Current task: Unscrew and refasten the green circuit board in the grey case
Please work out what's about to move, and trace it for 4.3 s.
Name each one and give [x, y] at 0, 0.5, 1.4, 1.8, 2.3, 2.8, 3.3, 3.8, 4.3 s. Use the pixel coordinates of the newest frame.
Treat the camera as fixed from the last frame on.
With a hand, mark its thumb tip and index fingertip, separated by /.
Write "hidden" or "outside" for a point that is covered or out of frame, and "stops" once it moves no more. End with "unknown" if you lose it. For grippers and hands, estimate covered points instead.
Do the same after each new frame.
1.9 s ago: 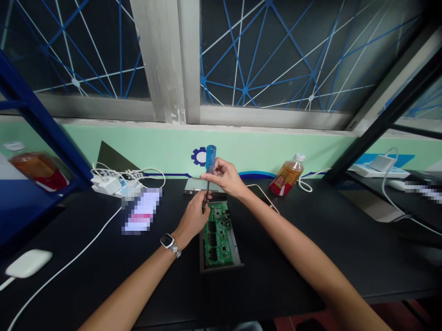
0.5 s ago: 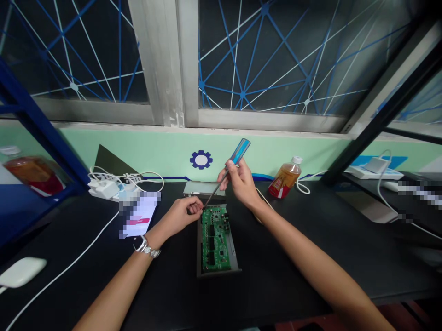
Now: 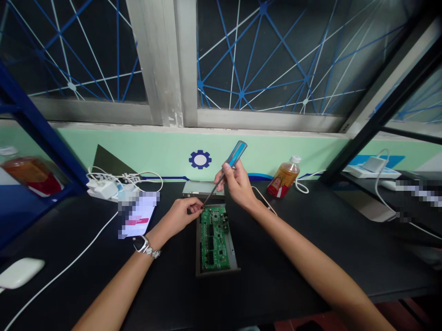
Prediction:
left hand: [202, 211]/[203, 211] [205, 210]/[208, 203] [199, 215]/[207, 206] [220, 201]/[219, 195] [224, 198]/[225, 199] [226, 198]/[225, 194] [223, 197]/[223, 198] [225, 198]/[224, 194] [223, 197]/[222, 199]
right hand: [225, 166]/[224, 168] [223, 168]/[224, 169] [222, 172]/[226, 174] [218, 173]/[224, 173] [215, 185]/[217, 180] [218, 187]/[219, 189] [216, 187]/[219, 185] [218, 186]/[219, 188] [215, 187]/[220, 184]

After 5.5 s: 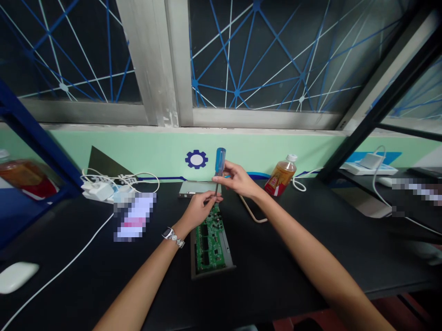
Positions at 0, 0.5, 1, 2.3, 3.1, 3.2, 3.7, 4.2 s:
blue-handled screwdriver: [219, 174] [219, 173] [215, 174] [245, 218] [243, 229] stops
grey case with green circuit board: [211, 240] [211, 240] [211, 240] [210, 240] [209, 237] [205, 233] [200, 217] [198, 219]
grey metal case cover: [199, 188] [199, 188] [199, 188] [199, 188] [197, 190] [197, 187] [231, 193] [212, 214]
left hand: [218, 198]/[223, 196] [217, 198]/[221, 200] [215, 198]/[219, 200] [197, 225]/[185, 235] [193, 224]/[188, 228] [191, 220]/[186, 225] [189, 206]/[183, 197] [191, 207]/[186, 196]
right hand: [214, 180]/[218, 176] [212, 175]/[225, 177] [210, 178]/[220, 177] [238, 205]/[249, 215] [207, 200]/[206, 193] [209, 193]/[207, 184] [245, 190]/[240, 195] [230, 207]/[226, 213]

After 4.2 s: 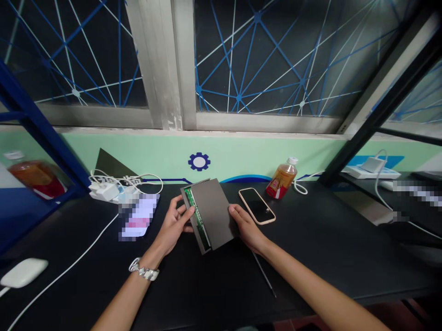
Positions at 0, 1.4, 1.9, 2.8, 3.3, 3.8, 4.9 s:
blue-handled screwdriver: [258, 262] [258, 262] [258, 262] [258, 262] [242, 225] [244, 199] [255, 205]
grey case with green circuit board: [201, 219] [204, 219] [220, 202] [199, 212] [203, 210] stops
grey metal case cover: [216, 213] [211, 215] [214, 201] hidden hidden hidden hidden
left hand: [195, 207]/[189, 197] [199, 209]/[192, 195] [173, 222]/[172, 222] [185, 207]/[185, 206] [194, 209]/[195, 207] [194, 206]/[194, 205] [198, 208]/[199, 208]
right hand: [232, 208]/[228, 214] [224, 217]/[221, 211] [230, 218]/[230, 195] [219, 227]/[204, 213] [237, 225]/[245, 224] [241, 206]/[244, 211] [242, 206]/[239, 205]

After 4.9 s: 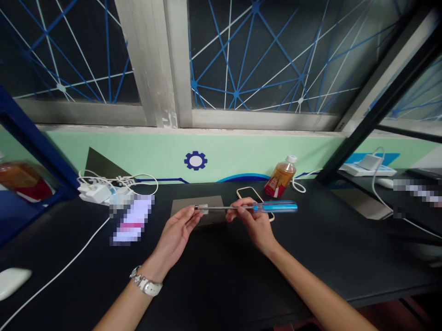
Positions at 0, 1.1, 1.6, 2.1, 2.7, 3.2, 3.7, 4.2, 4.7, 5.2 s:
blue-handled screwdriver: [254, 208] [224, 186] [218, 185] [218, 185] [217, 187] [218, 187] [220, 188] [219, 187] stops
left hand: [194, 210]/[196, 209] [218, 215]/[218, 213] [218, 214]/[221, 212] [219, 213]/[220, 212] [222, 213]/[216, 211] [220, 214]/[224, 211] [218, 213]/[220, 214] [220, 215]/[217, 213] [219, 215]/[223, 210] [217, 213]/[221, 212]
right hand: [240, 207]/[237, 207] [217, 196]/[221, 202] [217, 201]/[212, 202] [212, 203]/[216, 201] [210, 202]/[219, 201] [214, 200]/[211, 200] [208, 201]/[217, 199] [210, 199]/[220, 201] [214, 200]/[216, 201] [214, 200]/[211, 200]

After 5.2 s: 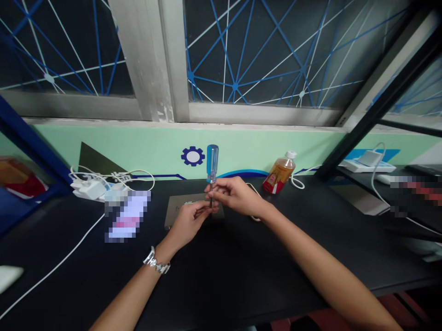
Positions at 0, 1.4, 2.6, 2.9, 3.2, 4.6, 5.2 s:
blue-handled screwdriver: [211, 181] [266, 187] [231, 175] [209, 159] [210, 164] [204, 167] [206, 166]
grey case with green circuit board: [194, 210] [202, 208] [192, 222] [192, 224] [192, 225] [192, 225] [196, 225]
left hand: [213, 210]/[217, 208] [201, 223]/[207, 198] [200, 196]/[209, 195] [197, 198]/[205, 196] stops
right hand: [209, 196]/[207, 196] [264, 186]/[262, 192] [225, 182]/[226, 183] [204, 168]/[206, 169] [205, 174]/[205, 174] [200, 180]/[198, 182] [202, 182]/[201, 182]

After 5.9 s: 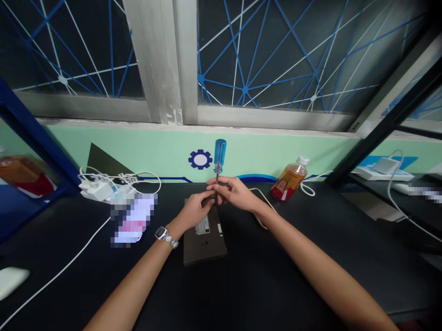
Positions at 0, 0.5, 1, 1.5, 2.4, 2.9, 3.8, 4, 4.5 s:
right hand: [213, 187]/[208, 186] [215, 189]/[215, 191] [216, 186]/[219, 187] [214, 187]/[217, 185] [214, 187]/[216, 186] [213, 189]/[216, 187] [215, 187]/[213, 187] [214, 188]/[209, 186] [215, 187]/[217, 186]

